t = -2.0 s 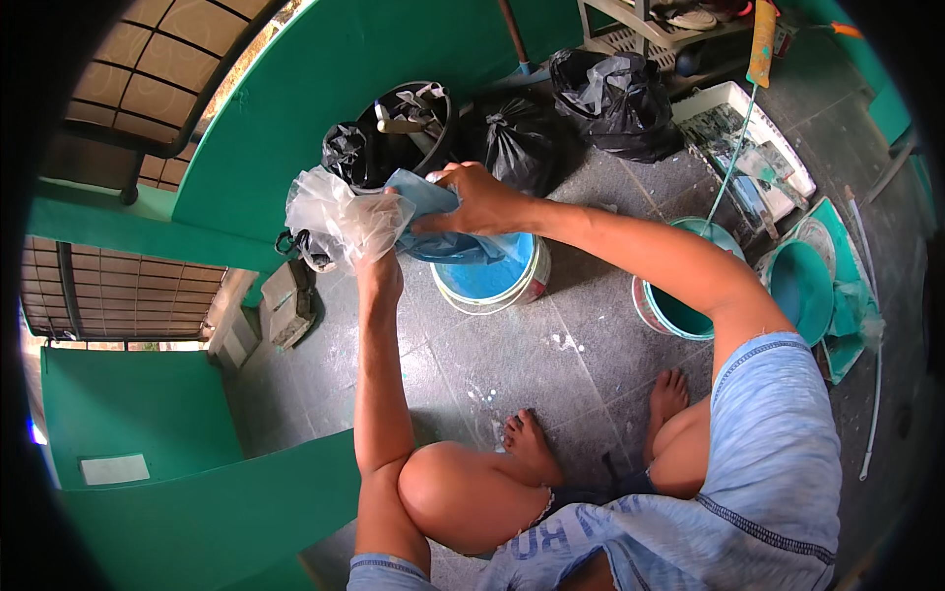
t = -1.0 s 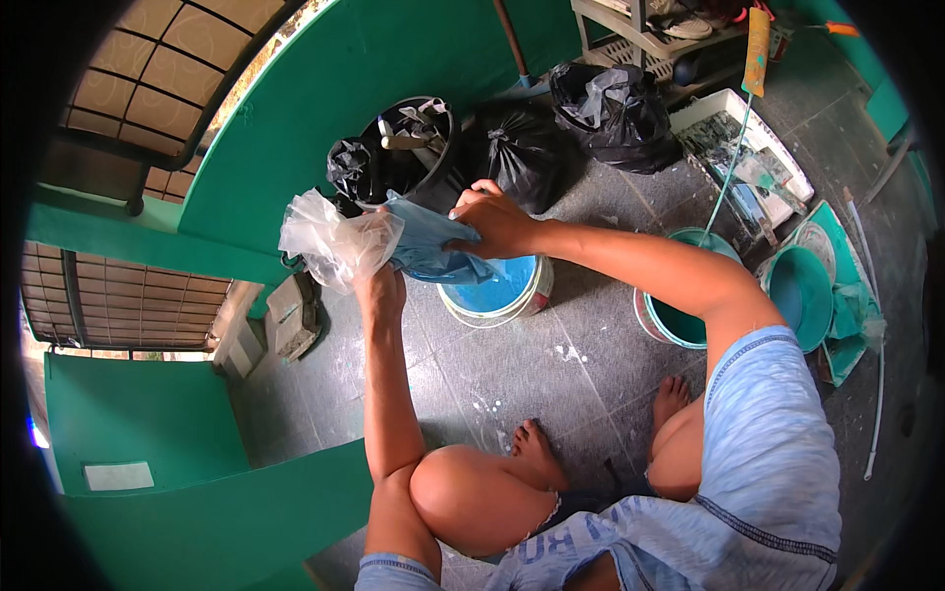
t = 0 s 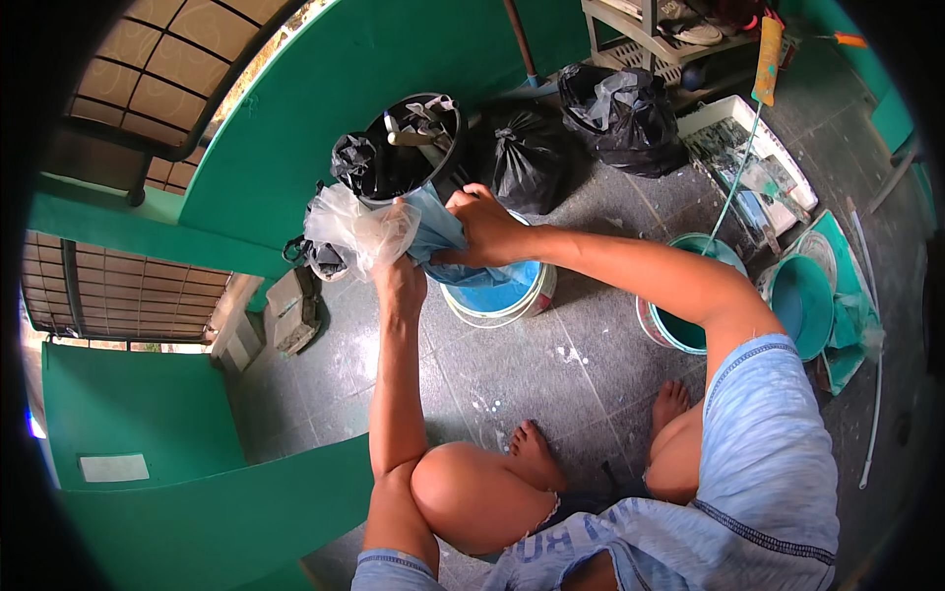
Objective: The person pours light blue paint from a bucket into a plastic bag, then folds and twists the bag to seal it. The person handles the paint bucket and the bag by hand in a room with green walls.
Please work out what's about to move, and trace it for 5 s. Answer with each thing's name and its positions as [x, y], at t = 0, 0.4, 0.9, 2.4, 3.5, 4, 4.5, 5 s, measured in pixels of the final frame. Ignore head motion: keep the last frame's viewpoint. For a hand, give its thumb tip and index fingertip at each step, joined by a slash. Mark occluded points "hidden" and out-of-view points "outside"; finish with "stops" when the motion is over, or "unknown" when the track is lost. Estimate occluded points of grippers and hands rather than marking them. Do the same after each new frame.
clear plastic bag with light blue paint: [413, 233] [412, 226] [426, 214] [498, 188] [464, 211] [502, 192] [489, 186] [483, 197]
left hand: [394, 211]/[393, 205] [389, 204]/[395, 204] [405, 193]/[416, 192] [497, 186]/[489, 189] [472, 213]/[439, 186] [507, 232]/[507, 198] [498, 209]/[483, 189] [499, 218]/[479, 212]
right hand: [442, 265]/[440, 237] [455, 256]/[454, 223] [431, 254]/[430, 227] [487, 236]/[465, 218] unknown

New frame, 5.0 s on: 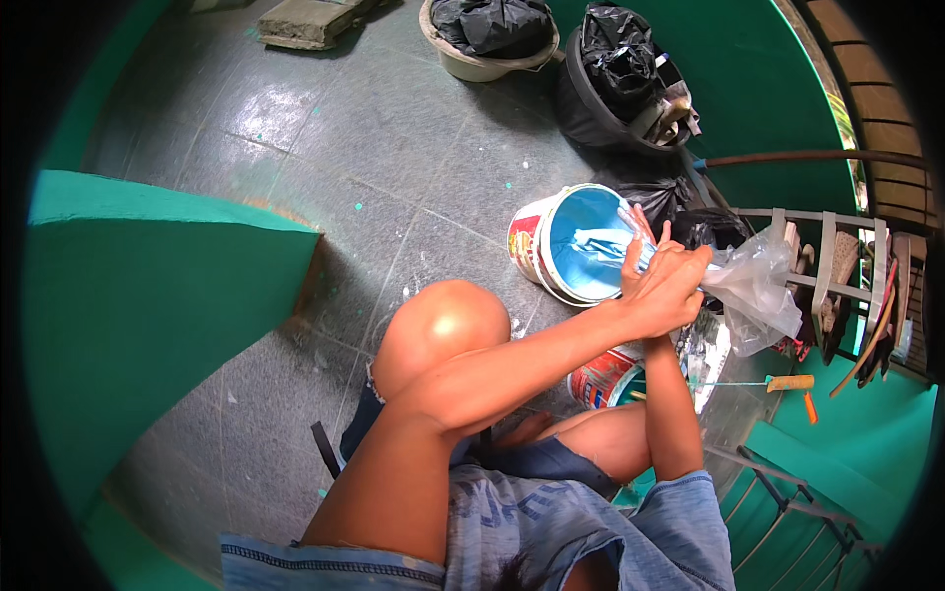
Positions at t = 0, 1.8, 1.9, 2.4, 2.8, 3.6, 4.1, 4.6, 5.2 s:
clear plastic bag with light blue paint: [709, 272] [664, 271] [665, 273] [663, 275] [665, 277] [670, 271] stops
left hand: [692, 287]/[694, 270] [707, 306]/[715, 287] [704, 309]/[714, 291] [706, 313]/[715, 295] [712, 318]/[719, 301] [717, 311]/[723, 296] stops

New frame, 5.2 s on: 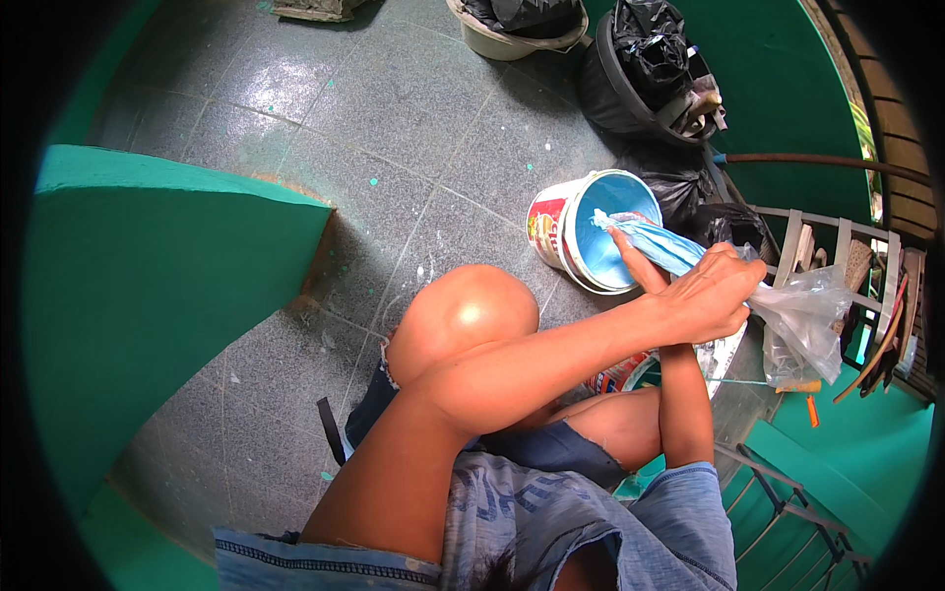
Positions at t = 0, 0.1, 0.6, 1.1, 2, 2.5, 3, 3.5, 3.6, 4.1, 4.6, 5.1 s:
clear plastic bag with light blue paint: [687, 257] [685, 256] [686, 257] [686, 258] [688, 260] [689, 258] [689, 255] [690, 257] [689, 256] [694, 259] [700, 172] [707, 149]
left hand: [737, 304]/[741, 290] [736, 303]/[740, 290] [736, 304]/[741, 292] [736, 305]/[741, 294] [738, 305]/[743, 294] [740, 304]/[744, 293] [739, 302]/[742, 291] [741, 303]/[743, 291] [740, 302]/[743, 291] [741, 305]/[749, 290] [737, 194]/[739, 183] [725, 159]/[713, 127]
right hand: [612, 256]/[638, 230] [614, 253]/[635, 231] [620, 238]/[619, 232] [615, 239]/[623, 230] [663, 239]/[634, 223] [638, 245]/[621, 226] [610, 234]/[615, 225] [612, 228]/[615, 224] [611, 228]/[615, 224] [622, 233]/[624, 223] [639, 250]/[644, 235] [670, 249]/[679, 235]

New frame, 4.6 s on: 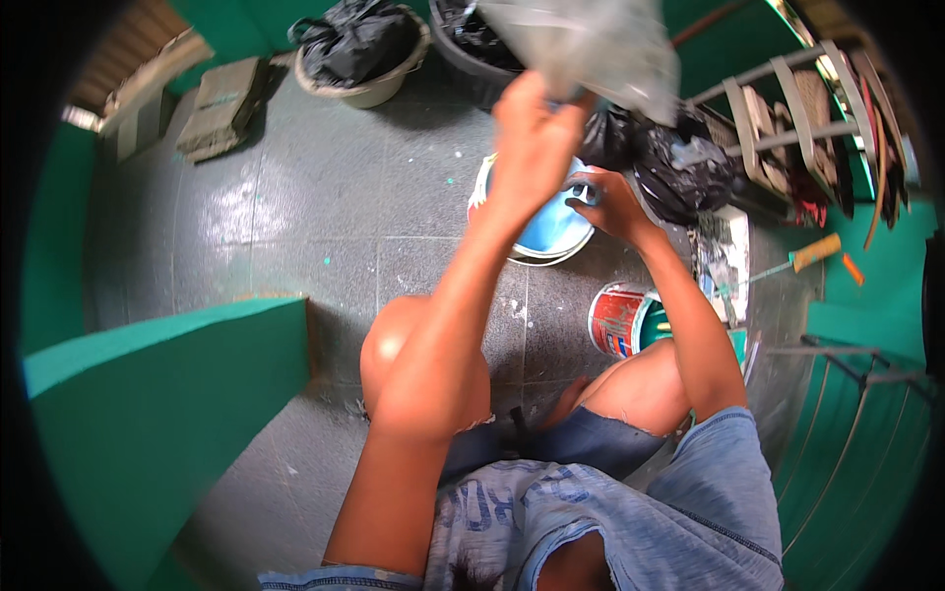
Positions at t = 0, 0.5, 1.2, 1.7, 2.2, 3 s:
clear plastic bag with light blue paint: [569, 100] [534, 79] [533, 83] [521, 80] [501, 76] [584, 108]
left hand: [587, 98]/[588, 87] [554, 75]/[532, 55] [555, 79]/[526, 56] [541, 72]/[514, 54] [524, 60]/[493, 52] [607, 110]/[587, 75]
right hand: [573, 204]/[569, 188] [591, 188]/[596, 170] [598, 203]/[584, 192] [613, 206]/[600, 191] [602, 241]/[589, 218] [609, 148]/[613, 144]

